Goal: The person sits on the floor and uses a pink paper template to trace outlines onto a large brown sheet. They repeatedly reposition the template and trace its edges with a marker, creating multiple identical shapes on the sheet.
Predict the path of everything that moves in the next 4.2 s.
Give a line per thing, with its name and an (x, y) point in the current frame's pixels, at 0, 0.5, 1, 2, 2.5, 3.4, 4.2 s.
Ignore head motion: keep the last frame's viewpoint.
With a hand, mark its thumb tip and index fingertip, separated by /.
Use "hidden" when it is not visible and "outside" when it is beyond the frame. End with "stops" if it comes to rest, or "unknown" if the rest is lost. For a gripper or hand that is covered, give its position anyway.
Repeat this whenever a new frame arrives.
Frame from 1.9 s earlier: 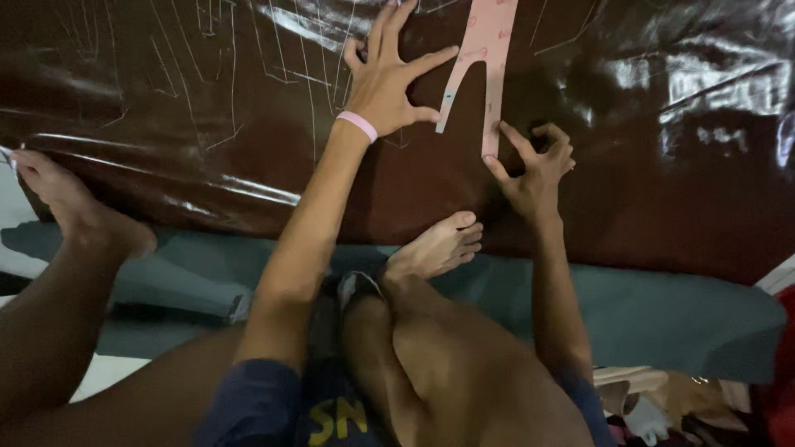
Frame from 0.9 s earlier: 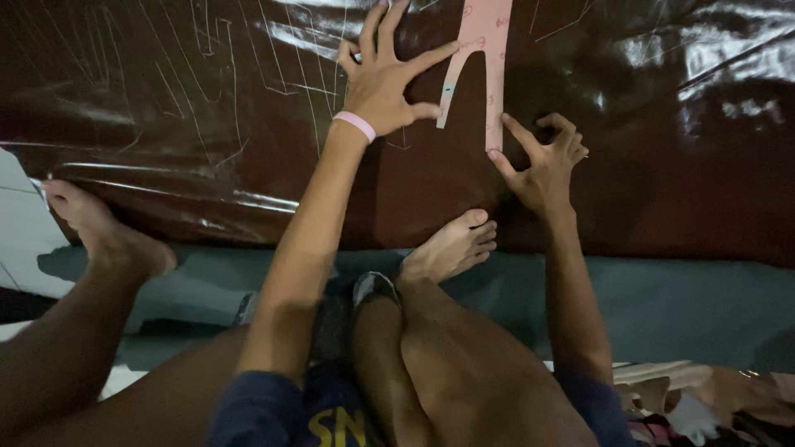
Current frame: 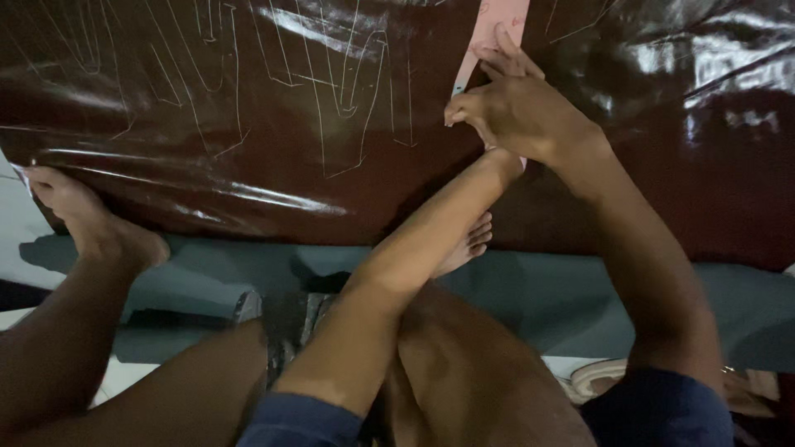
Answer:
pink Y-shaped paper template: (494, 40) (499, 31) (527, 41) (535, 47) (527, 44) (527, 39) (448, 141)
thin marker pen: hidden hidden hidden hidden (529, 156) (512, 93) hidden
left hand: (480, 122)/(531, 70) (452, 104)/(521, 40) (510, 102)/(526, 97) (472, 102)/(535, 39) (485, 93)/(523, 87) (469, 109)/(528, 32) (450, 135)/(429, 112)
right hand: (482, 129)/(454, 123) outside outside/(643, 13) (520, 140)/(500, 132) (547, 178)/(537, 162) (519, 105)/(511, 95) (540, 173)/(540, 159)

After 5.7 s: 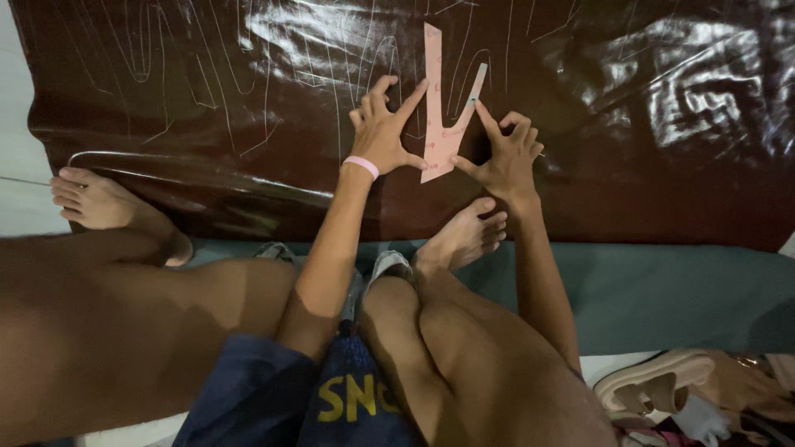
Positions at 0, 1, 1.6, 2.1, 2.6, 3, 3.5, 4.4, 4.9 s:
pink Y-shaped paper template: (442, 130) (441, 129) (438, 130) (441, 116) (432, 103) (435, 105) (445, 119) (431, 123) (434, 119)
thin marker pen: hidden hidden hidden hidden hidden hidden (432, 49) (468, 76) hidden
left hand: (424, 177)/(425, 84) (425, 175)/(423, 81) (424, 174)/(420, 82) (437, 151)/(428, 104) (454, 159)/(466, 128) (448, 156)/(468, 122) (452, 130)/(436, 95) (432, 139)/(460, 99) (416, 131)/(462, 89)
right hand: (450, 165)/(478, 108) (450, 163)/(477, 107) (451, 162)/(477, 106) (455, 147)/(501, 90) (415, 165)/(402, 161) (454, 119)/(440, 115) (451, 55)/(440, 49) (484, 77)/(476, 74) (456, 189)/(446, 181)

